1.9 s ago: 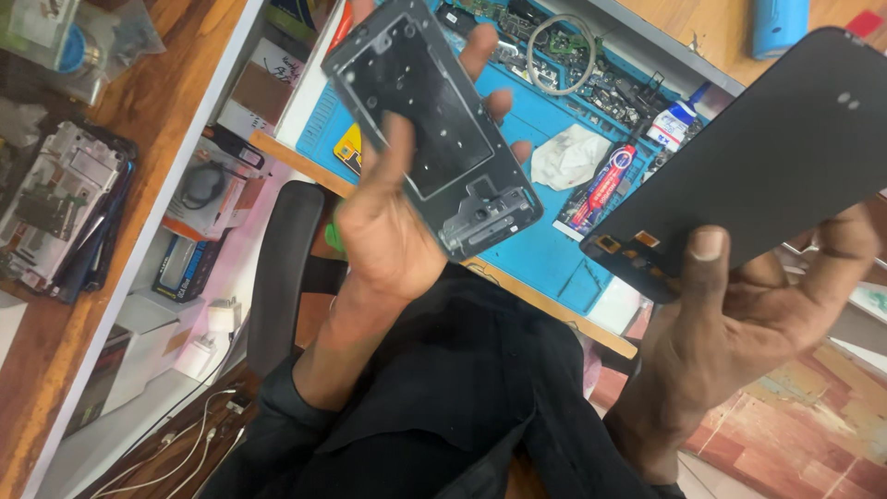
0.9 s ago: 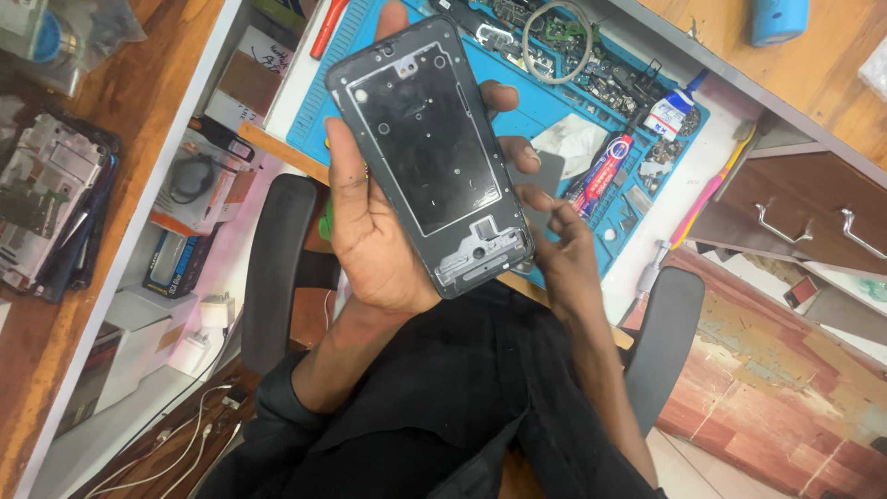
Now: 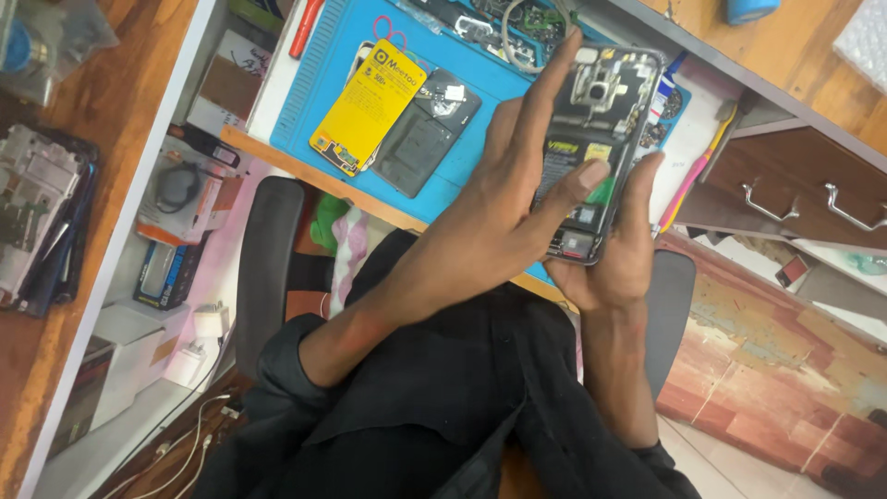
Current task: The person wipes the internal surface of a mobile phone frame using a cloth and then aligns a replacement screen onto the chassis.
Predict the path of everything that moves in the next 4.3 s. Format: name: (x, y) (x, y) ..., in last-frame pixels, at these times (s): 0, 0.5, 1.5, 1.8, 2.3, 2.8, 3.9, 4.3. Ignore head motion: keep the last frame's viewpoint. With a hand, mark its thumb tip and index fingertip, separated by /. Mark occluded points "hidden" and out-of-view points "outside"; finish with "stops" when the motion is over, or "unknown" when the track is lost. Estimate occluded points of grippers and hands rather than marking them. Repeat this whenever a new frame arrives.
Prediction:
black phone chassis with battery: (593, 152) (608, 156) (590, 162) (575, 171) (560, 182) (574, 173) (650, 161) (679, 177)
left hand: (590, 184)/(547, 68) (554, 263)/(569, 236) (549, 257)/(554, 230) (537, 261)/(552, 232) (540, 265)/(550, 252) (556, 270)/(563, 249) (568, 326)/(580, 311) (616, 327)/(609, 352)
right hand: (655, 159)/(569, 132) (699, 157)/(592, 112) (685, 167)/(572, 120) (671, 159)/(550, 125) (637, 156)/(532, 140) (662, 159)/(554, 132) (758, 181)/(650, 111) (791, 195)/(666, 148)

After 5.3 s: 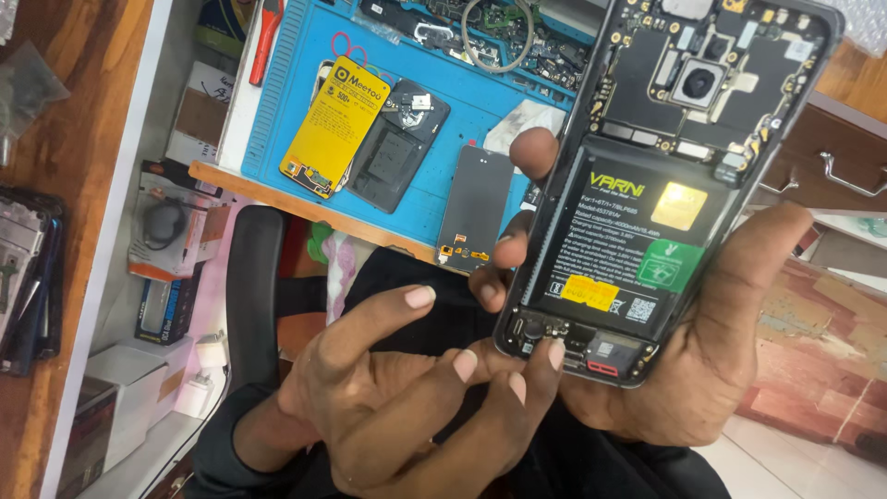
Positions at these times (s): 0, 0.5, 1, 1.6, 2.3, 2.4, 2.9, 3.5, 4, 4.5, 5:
black phone chassis with battery: (663, 183) (680, 173) (691, 166) (645, 166) (618, 140) (604, 143) (483, 71) (363, 147) (356, 163) (394, 192) (409, 192)
black replacement screen panel: (474, 209) (474, 209) (474, 209) (474, 209) (474, 209) (474, 209) (474, 209) (471, 206) (582, 131) (541, 160) (499, 169)
left hand: (553, 344)/(526, 385) (530, 320)/(552, 346) (539, 303)/(554, 327) (515, 278)/(538, 309) (491, 242)/(515, 247) (479, 241)/(517, 258) (332, 140)/(397, 48) (264, 150)/(371, 86) (338, 212)/(357, 119) (434, 286)/(364, 130) (457, 278)/(373, 132)
right hand: (806, 230)/(613, 158) (826, 239)/(638, 151) (824, 268)/(672, 146) (771, 209)/(642, 114) (719, 178)/(600, 105) (711, 176)/(583, 108) (490, 133)/(491, 55) (493, 212)/(509, 214) (570, 185)/(616, 163) (527, 203)/(553, 177) (492, 214)/(513, 195)

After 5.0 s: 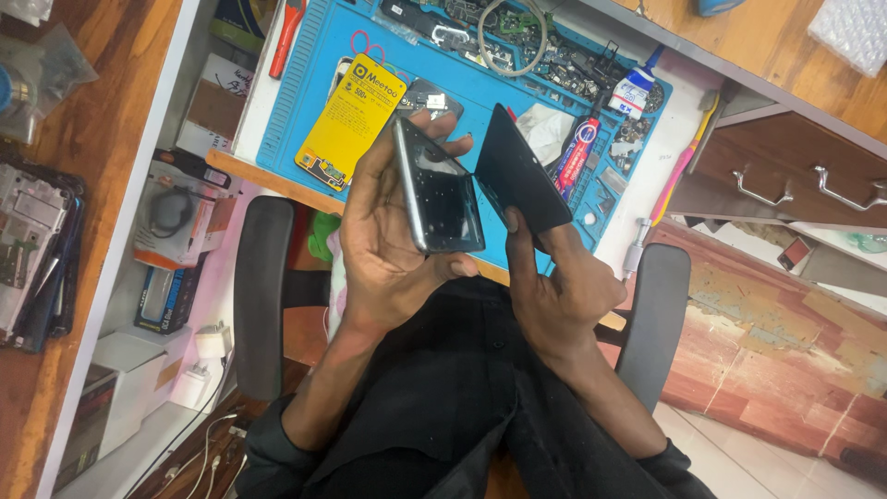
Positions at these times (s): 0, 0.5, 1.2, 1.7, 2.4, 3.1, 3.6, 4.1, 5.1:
black phone chassis with battery: (437, 191) (451, 187) (451, 190) (435, 193) (414, 182) (435, 152) (433, 152) (440, 159) (442, 165)
black replacement screen panel: (518, 173) (486, 187) (468, 186) (448, 193) (413, 181) hidden hidden hidden hidden
left hand: (479, 274)/(405, 133) (497, 268)/(421, 132) (505, 268)/(431, 138) (495, 268)/(424, 136) (413, 223)/(398, 101) (345, 120)/(449, 68) (345, 131)/(427, 56) (351, 163)/(441, 74) (344, 204)/(452, 71)
right hand: (509, 216)/(531, 199) (500, 233)/(506, 189) (507, 229)/(498, 188) (495, 241)/(470, 193) (488, 283)/(520, 206) (483, 243)/(479, 198) (449, 269)/(472, 189) (446, 274)/(481, 171) (445, 274)/(477, 168)

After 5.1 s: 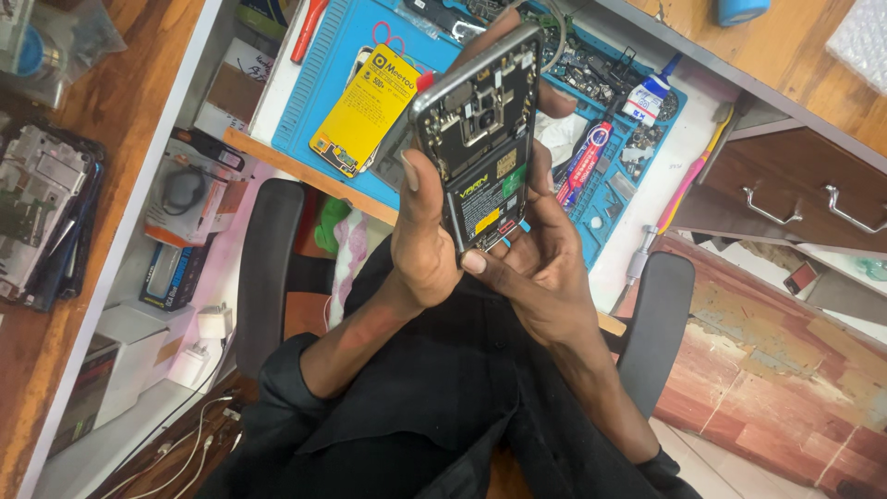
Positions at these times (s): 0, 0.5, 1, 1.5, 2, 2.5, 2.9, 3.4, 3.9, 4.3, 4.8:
black phone chassis with battery: (480, 146) (460, 130) (490, 164) (506, 188) (508, 200) (487, 178) (475, 177) (477, 198) (498, 190) (500, 192) (510, 201)
black replacement screen panel: hidden hidden hidden hidden hidden hidden (464, 177) (467, 198) (488, 189) (492, 191) (501, 200)
left hand: (396, 166)/(499, 51) (373, 135)/(467, 43) (406, 165)/(521, 54) (441, 198)/(538, 83) (458, 199)/(534, 179) (419, 144)/(500, 71) (505, 249)/(440, 68) (509, 257)/(480, 70) (525, 244)/(512, 65) (530, 244)/(526, 80) (545, 261)/(536, 87)
right hand: (470, 257)/(507, 156) (467, 258)/(499, 159) (600, 186)/(633, 95) (548, 167)/(567, 109) (542, 177)/(556, 137) (526, 150)/(549, 93) (513, 203)/(503, 172) (494, 218)/(494, 185) (525, 205)/(516, 172) (519, 207)/(519, 179) (522, 204)/(525, 177)

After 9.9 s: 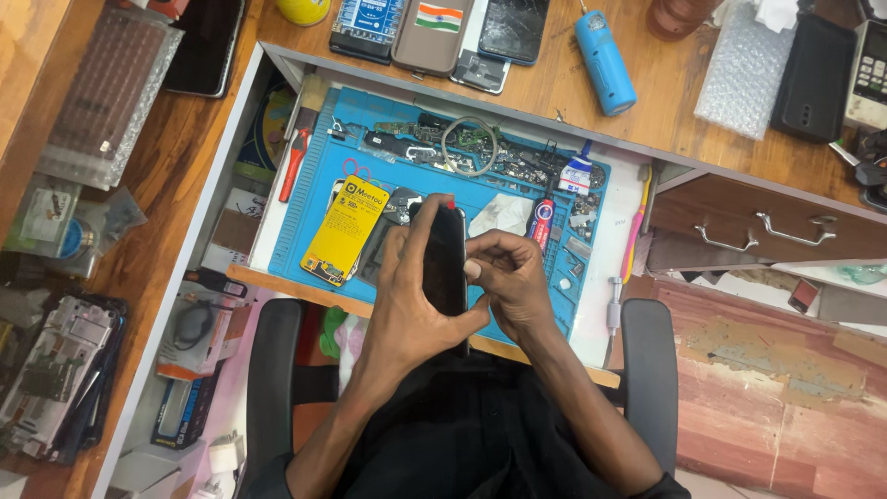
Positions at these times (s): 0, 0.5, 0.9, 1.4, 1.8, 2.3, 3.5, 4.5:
left hand: (482, 310)/(435, 193) (480, 309)/(432, 194) (480, 312)/(432, 194) (480, 311)/(432, 194) (480, 312)/(432, 195) (479, 313)/(433, 196) (462, 259)/(417, 185) (468, 269)/(464, 229)
right hand: (464, 266)/(465, 250) (463, 267)/(464, 251) (463, 267)/(463, 251) (464, 267)/(462, 251) (465, 267)/(463, 252) (464, 269)/(466, 262) (485, 271)/(471, 247) (481, 288)/(476, 280)

